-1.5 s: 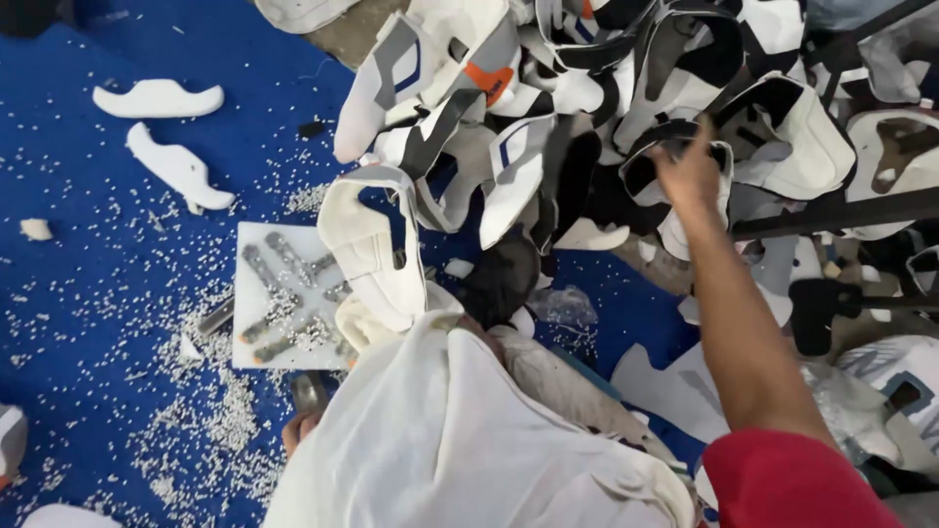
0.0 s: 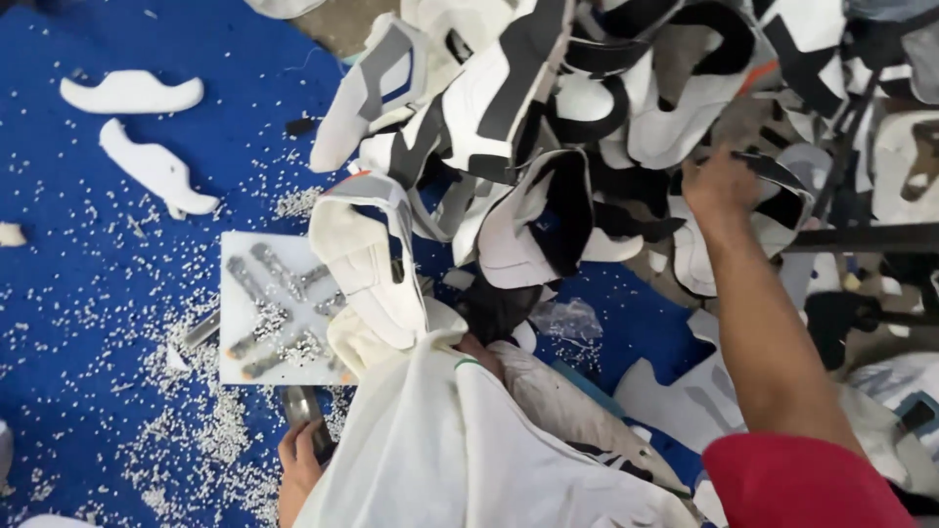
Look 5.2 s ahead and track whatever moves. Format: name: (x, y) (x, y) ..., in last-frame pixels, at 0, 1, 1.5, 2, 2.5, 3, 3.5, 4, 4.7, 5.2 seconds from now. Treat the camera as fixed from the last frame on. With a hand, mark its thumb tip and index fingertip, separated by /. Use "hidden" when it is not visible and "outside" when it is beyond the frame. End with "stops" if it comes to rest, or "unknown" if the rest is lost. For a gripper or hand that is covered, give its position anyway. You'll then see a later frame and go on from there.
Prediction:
black and white shoe upper: (745, 220) (601, 146) (565, 173) (284, 333) outside (193, 483) (144, 383) (200, 311) (216, 317) (189, 321)
flat metal striking bar with wrapped handle: (304, 414) (304, 414) (304, 414) (304, 414) (304, 414) (304, 414) (304, 414) (304, 414) (304, 414) (320, 437)
thin metal hole punch: hidden hidden hidden (510, 279) (422, 268) (360, 260) (313, 254) hidden hidden (287, 276)
long narrow dark metal bar: (202, 330) (202, 330) (202, 330) (202, 330) (202, 330) (300, 282) (265, 288) stops
left hand: (340, 452)/(315, 420) (330, 387)/(329, 382) (347, 464)/(318, 443) (298, 456)/(248, 442) (321, 448)/(274, 437) (269, 471)/(244, 457) (202, 370)/(190, 353) (276, 364)/(282, 332) (345, 370)/(320, 350) (361, 489)/(293, 472)
right hand: (684, 167)/(722, 153) (592, 190)/(607, 195) (605, 253)/(587, 225) (459, 268)/(457, 240) (294, 499)/(284, 479) (360, 235)/(344, 231) (308, 286)/(265, 260) (370, 277)/(309, 282) (330, 284)/(313, 283) (279, 283)/(277, 284)

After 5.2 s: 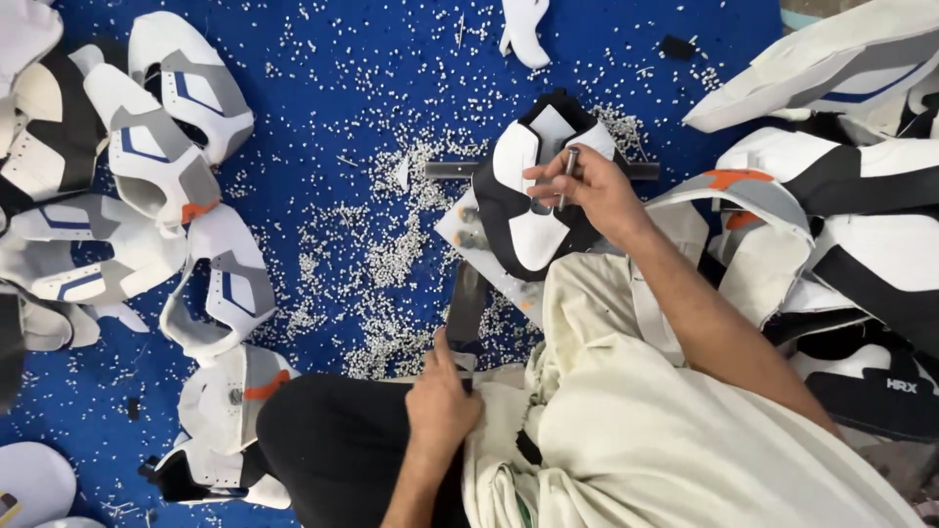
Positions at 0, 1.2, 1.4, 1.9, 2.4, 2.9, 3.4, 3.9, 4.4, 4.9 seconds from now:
flat metal striking bar with wrapped handle: (464, 320) (507, 291) (497, 298) (520, 256) (531, 238) (534, 227) (529, 245) (409, 451) (459, 264) (399, 509)
thin metal hole punch: (568, 176) (582, 160) (562, 175) hidden hidden hidden (558, 168) (577, 121) (577, 120) (520, 175)
left hand: (473, 390)/(430, 331) (517, 359)/(487, 338) (517, 369)/(481, 348) (523, 335)/(494, 309) (526, 309)/(497, 286) (526, 307)/(492, 286) (534, 288)/(501, 272) (533, 368)/(473, 341) (488, 340)/(459, 322) (495, 424)/(431, 405)
right hand: (556, 176)/(554, 176) (578, 148)/(566, 160) (552, 171)/(546, 177) (564, 196)/(548, 186) (551, 195)/(533, 177) (560, 184)/(542, 166) (549, 166)/(546, 158) (570, 121)/(563, 129) (563, 116)/(557, 115) (513, 184)/(509, 186)

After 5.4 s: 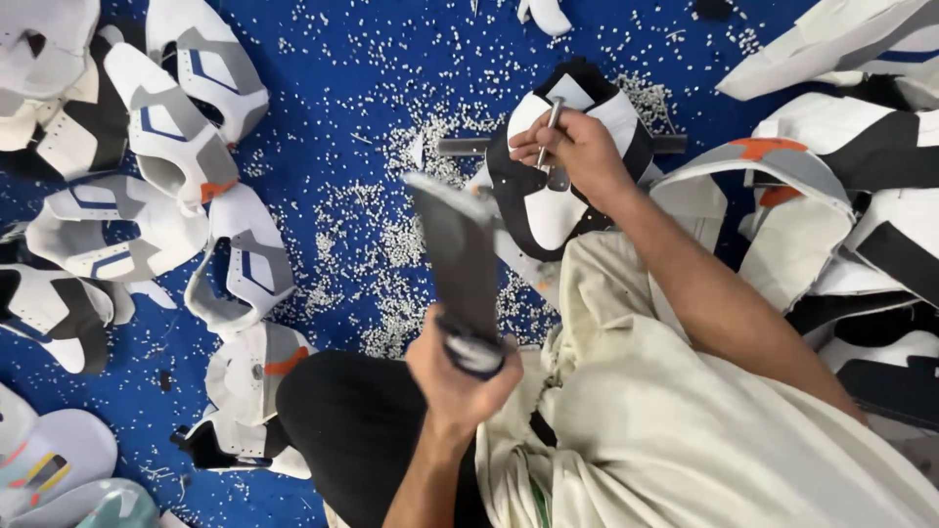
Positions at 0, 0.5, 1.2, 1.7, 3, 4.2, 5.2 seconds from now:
white and grey shoe upper with blue stripes and orange heel: (760, 213) (760, 213) (760, 213) (760, 213) (732, 217) (544, 240) (560, 163)
flat metal striking bar with wrapped handle: (461, 271) (513, 238) (477, 267) (462, 287) (475, 314) stops
thin metal hole punch: (549, 132) (548, 140) (548, 115) (552, 96) hidden hidden hidden
left hand: (511, 339)/(473, 330) (520, 316)/(490, 296) (525, 312)/(485, 288) (521, 318)/(482, 291) (472, 242)/(430, 207) (506, 278)/(505, 217) (561, 264)/(555, 237)
right hand: (540, 129)/(532, 137) (535, 152)/(532, 154) (540, 112)/(536, 118) (545, 94)/(537, 98) (703, 184)/(730, 129) (585, 232)/(567, 186) (608, 241)/(578, 202)

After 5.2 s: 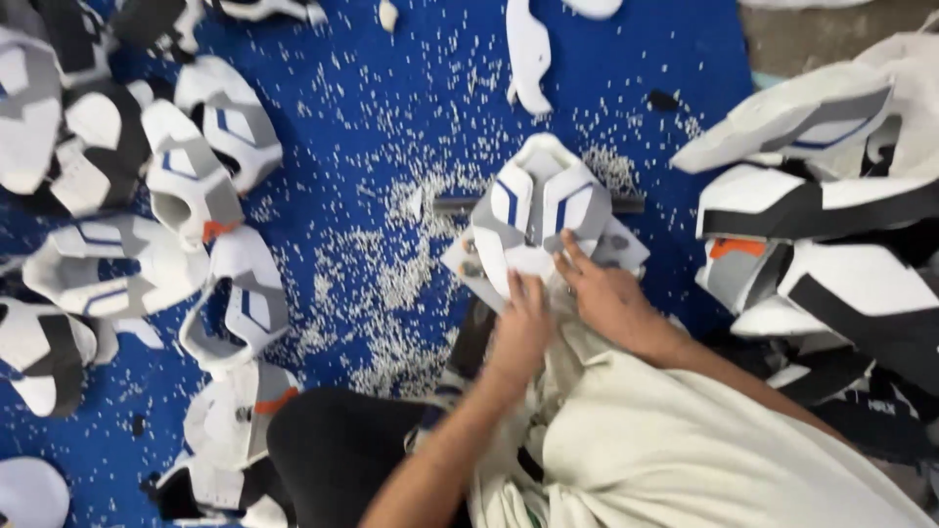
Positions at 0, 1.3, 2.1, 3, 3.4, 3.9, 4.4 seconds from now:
flat metal striking bar with wrapped handle: (469, 345) (417, 478) (494, 344) (498, 327) (463, 312) (403, 304) (473, 273)
thin metal hole punch: hidden (542, 236) (543, 240) (553, 201) (556, 179) (566, 163) (584, 147)
left hand: (541, 309)/(536, 285) (520, 437)/(463, 377) (524, 366)/(505, 346) (529, 343)/(502, 322) (524, 341)/(483, 303) (520, 338)/(488, 320) (498, 342)/(472, 331)
right hand: (582, 290)/(556, 255) (532, 243)/(518, 228) (533, 243)/(522, 226) (545, 201)/(537, 201) (547, 176)/(538, 179) (559, 155)/(553, 161) (575, 141)/(569, 145)

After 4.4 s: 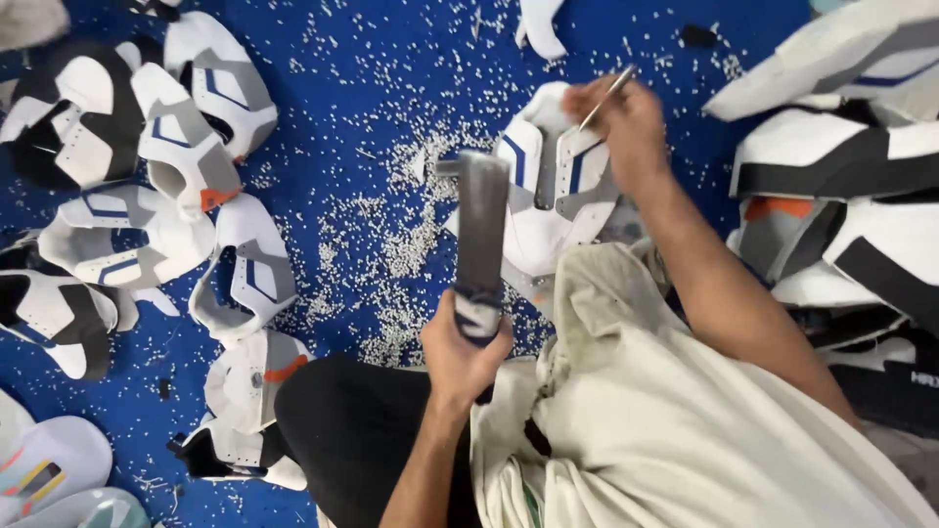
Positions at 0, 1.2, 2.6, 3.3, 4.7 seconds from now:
white and grey shoe upper with blue stripes: (829, 62) (829, 62) (829, 62) (829, 62) (683, 110)
flat metal striking bar with wrapped handle: (480, 242) (373, 478) (461, 239) (377, 445) (445, 327)
thin metal hole punch: (606, 97) (528, 169) (536, 125) (531, 115) hidden
left hand: (507, 315)/(479, 303) (481, 392)/(424, 377) (506, 310)/(472, 301) (489, 330)/(444, 315) (504, 251)/(464, 220)
right hand: (595, 90)/(589, 95) (512, 171)/(507, 172) (526, 121)/(520, 125) (514, 123)/(517, 121) (729, 97)/(737, 51)

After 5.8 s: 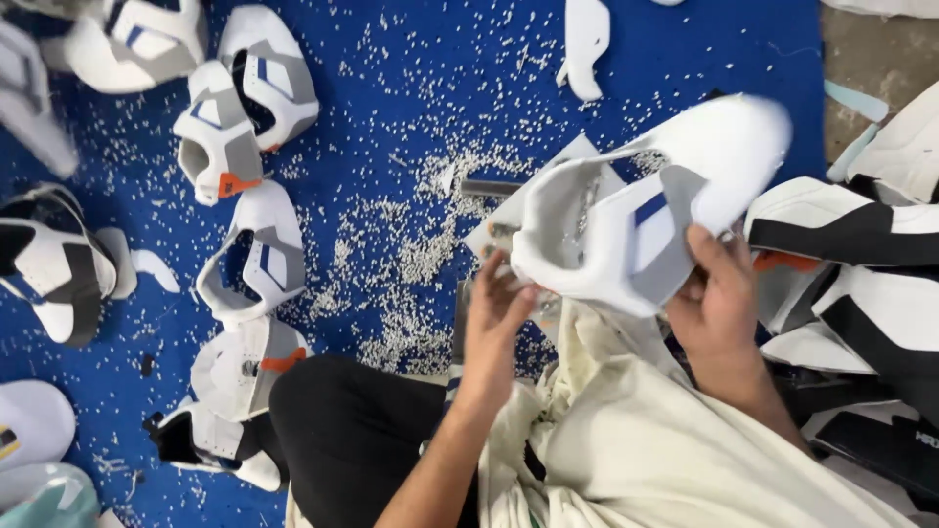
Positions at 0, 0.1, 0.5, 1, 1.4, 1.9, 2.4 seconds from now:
white and grey shoe upper with blue stripes: (648, 205) (664, 196) (565, 245) (574, 207) stops
thin metal hole punch: (726, 238) (686, 264) (652, 269) hidden hidden hidden (673, 198)
white square cutting board: (536, 220) (536, 220) (536, 220) (536, 220) (536, 220) (577, 266) (527, 257)
long narrow dark metal bar: (491, 188) (491, 188) (491, 188) (491, 188) (491, 188) (569, 196) (583, 193)
left hand: (534, 295)/(499, 248) (523, 297)/(486, 245) (501, 243)/(503, 225) (517, 268)/(554, 245) (547, 293)/(562, 261) (516, 217)/(477, 179) (512, 305)/(478, 256)
right hand: (665, 252)/(687, 205) (642, 251)/(667, 205) (604, 260)/(633, 231) (614, 232)/(602, 195) (615, 283)/(591, 236) (673, 223)/(667, 194) (657, 202)/(656, 197)

